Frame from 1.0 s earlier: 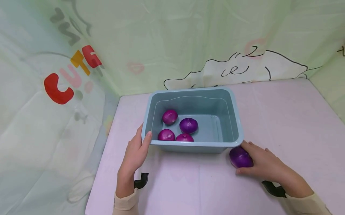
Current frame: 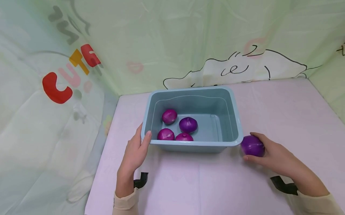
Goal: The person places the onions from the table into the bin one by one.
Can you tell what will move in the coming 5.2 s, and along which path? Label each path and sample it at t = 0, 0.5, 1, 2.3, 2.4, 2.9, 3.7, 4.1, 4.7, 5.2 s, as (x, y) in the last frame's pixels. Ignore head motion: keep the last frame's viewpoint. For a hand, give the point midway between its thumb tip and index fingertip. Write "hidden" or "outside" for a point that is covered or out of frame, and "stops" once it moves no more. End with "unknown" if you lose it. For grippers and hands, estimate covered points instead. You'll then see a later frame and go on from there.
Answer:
purple onion: (252, 146) (286, 127) (293, 105) (214, 78) (208, 78) (184, 81) (165, 96) (164, 102) (162, 105) (159, 106)
right hand: (255, 145) (289, 125) (293, 102) (215, 78) (209, 79) (186, 82) (171, 98) (171, 106) (169, 110) (168, 111)

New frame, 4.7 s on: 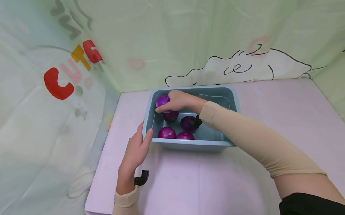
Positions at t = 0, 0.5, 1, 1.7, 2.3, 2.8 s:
purple onion: (163, 103) (161, 104) (163, 111) (178, 126) stops
right hand: (171, 108) (169, 109) (169, 109) (170, 108) (169, 106) (176, 99)

